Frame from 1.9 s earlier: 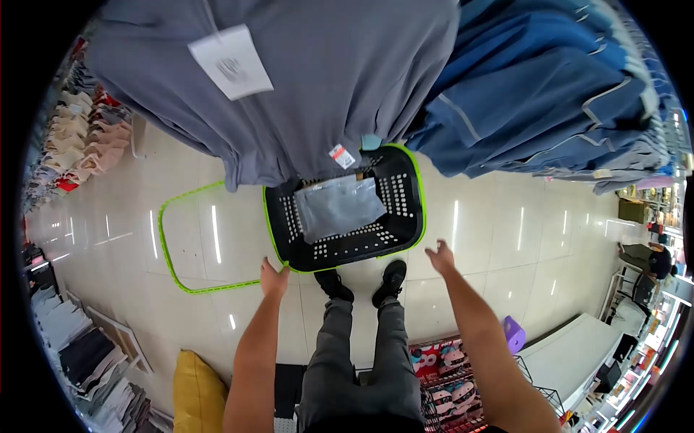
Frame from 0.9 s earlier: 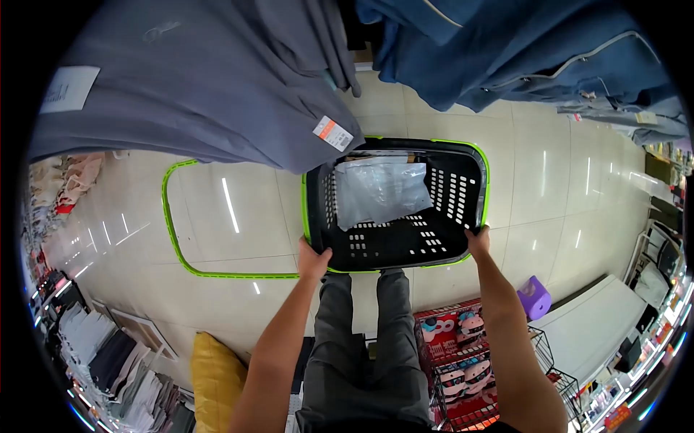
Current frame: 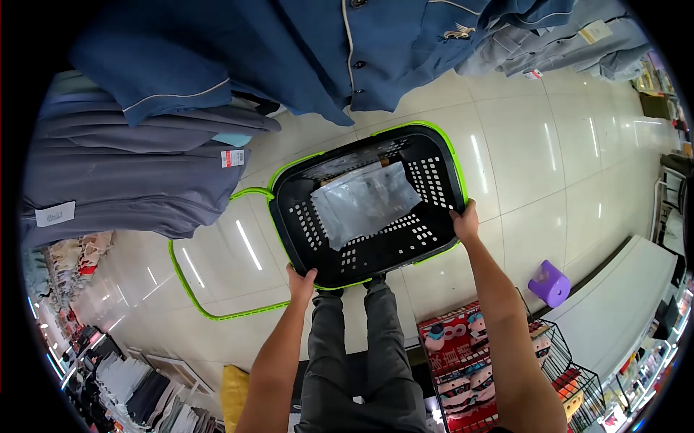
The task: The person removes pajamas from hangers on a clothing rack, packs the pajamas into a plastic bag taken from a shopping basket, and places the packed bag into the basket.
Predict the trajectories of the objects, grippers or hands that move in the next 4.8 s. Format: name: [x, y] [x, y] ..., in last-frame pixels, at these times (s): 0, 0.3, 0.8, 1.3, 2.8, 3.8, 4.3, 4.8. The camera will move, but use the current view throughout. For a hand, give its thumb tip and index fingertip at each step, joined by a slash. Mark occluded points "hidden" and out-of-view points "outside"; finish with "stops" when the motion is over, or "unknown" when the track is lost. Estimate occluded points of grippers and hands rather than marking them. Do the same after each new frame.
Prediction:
dark blue pajama shirt with white piping: [314, 54] [314, 54] [314, 54] [314, 54] [428, 88] [454, 75] [473, 63] [438, 54]
left hand: [314, 270]/[293, 261] [320, 267]/[295, 260] [304, 307]/[274, 283] unknown
right hand: [454, 212]/[466, 202] [452, 213]/[466, 205] [453, 303]/[465, 288] [661, 142]/[666, 108] [651, 161]/[610, 147] [600, 164]/[561, 172] [589, 181]/[544, 190] [575, 214]/[552, 182]

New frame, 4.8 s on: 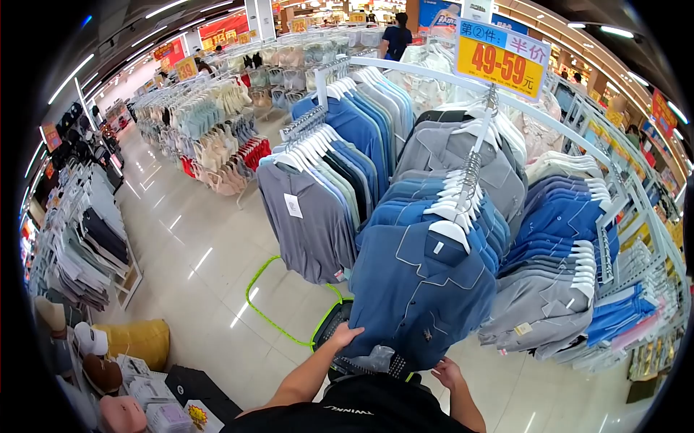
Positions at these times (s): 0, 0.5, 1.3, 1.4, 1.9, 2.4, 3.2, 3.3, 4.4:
dark blue pajama shirt with white piping: [418, 298] [415, 293] [424, 268] stops
left hand: [364, 329]/[363, 326] [356, 327]/[354, 324] [320, 350]/[315, 353] [321, 345]/[318, 348] [323, 330]/[328, 336] [323, 328]/[327, 336] [318, 331]/[324, 339] [318, 331]/[323, 339] [315, 331]/[317, 334]
right hand: [437, 367]/[435, 355] [437, 355]/[437, 352] [441, 389]/[440, 391] [442, 383]/[442, 384] [443, 378]/[444, 377] [443, 381]/[442, 381] [444, 373]/[444, 373] [447, 365]/[447, 366] [479, 269]/[492, 257]

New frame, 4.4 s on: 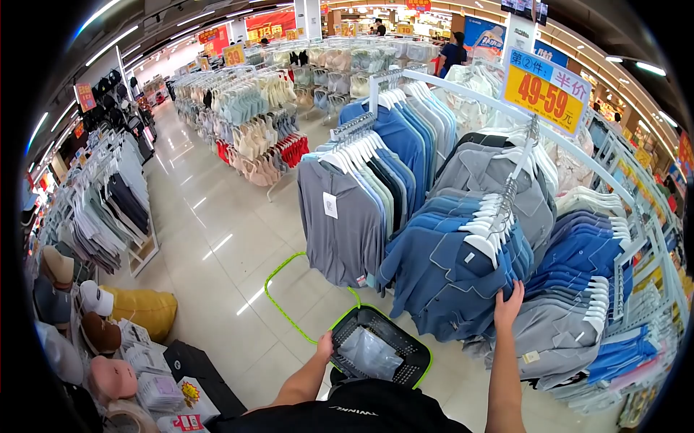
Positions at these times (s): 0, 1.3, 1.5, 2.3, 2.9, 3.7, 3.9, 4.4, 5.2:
left hand: [332, 330]/[333, 333] [333, 329]/[335, 336] [333, 329]/[335, 336] [335, 328]/[337, 333] [332, 330]/[333, 333] [355, 305]/[358, 304] [368, 298]/[371, 296] [436, 305]/[434, 291] [485, 315]/[485, 296]

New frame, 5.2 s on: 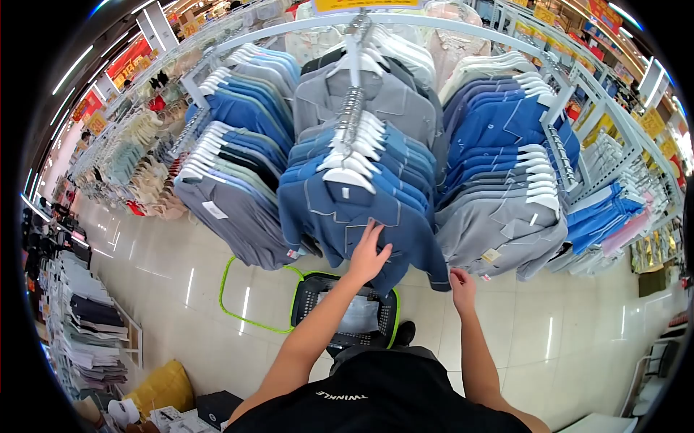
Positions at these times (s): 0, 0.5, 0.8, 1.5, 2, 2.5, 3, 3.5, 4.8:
light gray pajama shirt with white piping: [501, 238] [501, 238] [501, 238] [501, 238] [501, 238] [509, 241] [502, 243] [501, 262] [487, 269]
left hand: [390, 247]/[381, 226] [354, 357]/[342, 349] [350, 384]/[340, 379] [392, 416]/[384, 413] [427, 345]/[416, 341] [513, 217]/[504, 197] [493, 223]/[483, 220] [478, 291]/[468, 283] [457, 316]/[465, 322]
right hand: [453, 274]/[453, 270] [566, 245]/[576, 235] [552, 238]/[562, 227] [506, 334]/[508, 329] [560, 270]/[562, 263] [567, 235]/[569, 227] [564, 246]/[558, 242] [556, 277]/[551, 265] [537, 303]/[526, 307]

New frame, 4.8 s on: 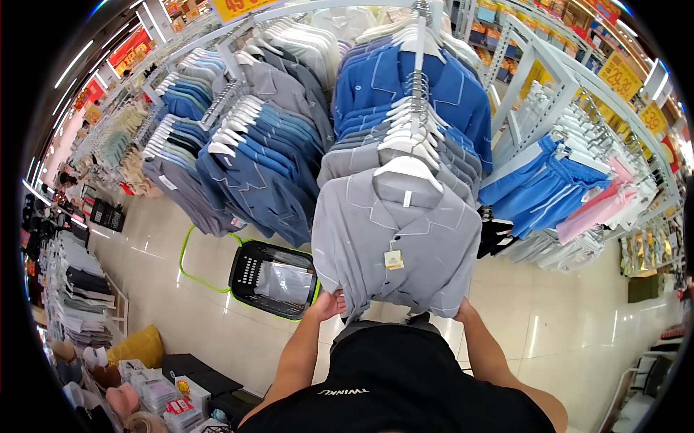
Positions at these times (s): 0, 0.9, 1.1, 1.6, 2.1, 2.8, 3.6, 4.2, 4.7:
light gray pajama shirt with white piping: [396, 244] [396, 244] [395, 240] [426, 243] [412, 225] [393, 221] [398, 221] stops
left hand: [336, 283]/[348, 292] [350, 290]/[348, 289] [347, 280]/[338, 274] [415, 246]/[398, 235] [411, 269]/[411, 257] [398, 290]/[400, 279] [400, 249]/[398, 249] [402, 247]/[401, 248] [406, 256]/[402, 249]
right hand: [449, 288]/[437, 290] [447, 303]/[441, 297] [436, 307]/[431, 298] [467, 311]/[458, 307] [473, 289]/[470, 288] [396, 255]/[398, 256] [406, 252]/[407, 250] [414, 252]/[414, 252] [414, 257]/[415, 258]

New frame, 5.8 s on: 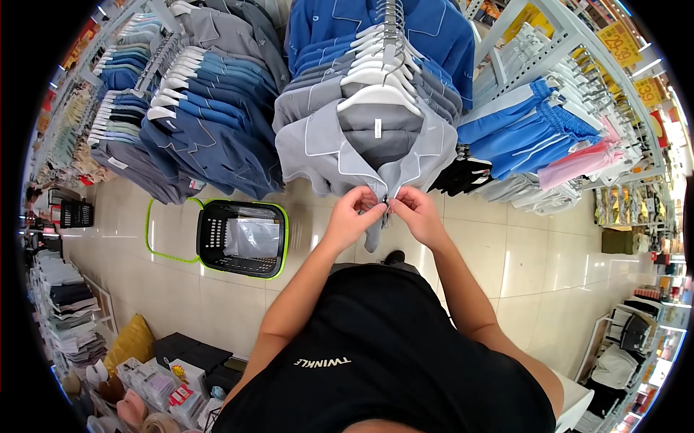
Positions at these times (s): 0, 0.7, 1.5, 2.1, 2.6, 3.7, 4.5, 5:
left hand: [382, 207]/[377, 196] [381, 204]/[375, 203] [392, 207]/[391, 202] [384, 206]/[379, 203] [380, 205]/[380, 202] [365, 214]/[363, 206] [403, 206]/[401, 203] [384, 209]/[385, 208]
right hand: [392, 203]/[391, 202] [392, 209]/[393, 201] [403, 210]/[403, 204] [388, 209]/[388, 199] [391, 204]/[390, 197] [375, 209]/[371, 207] [415, 202]/[415, 198] [391, 209]/[394, 205]

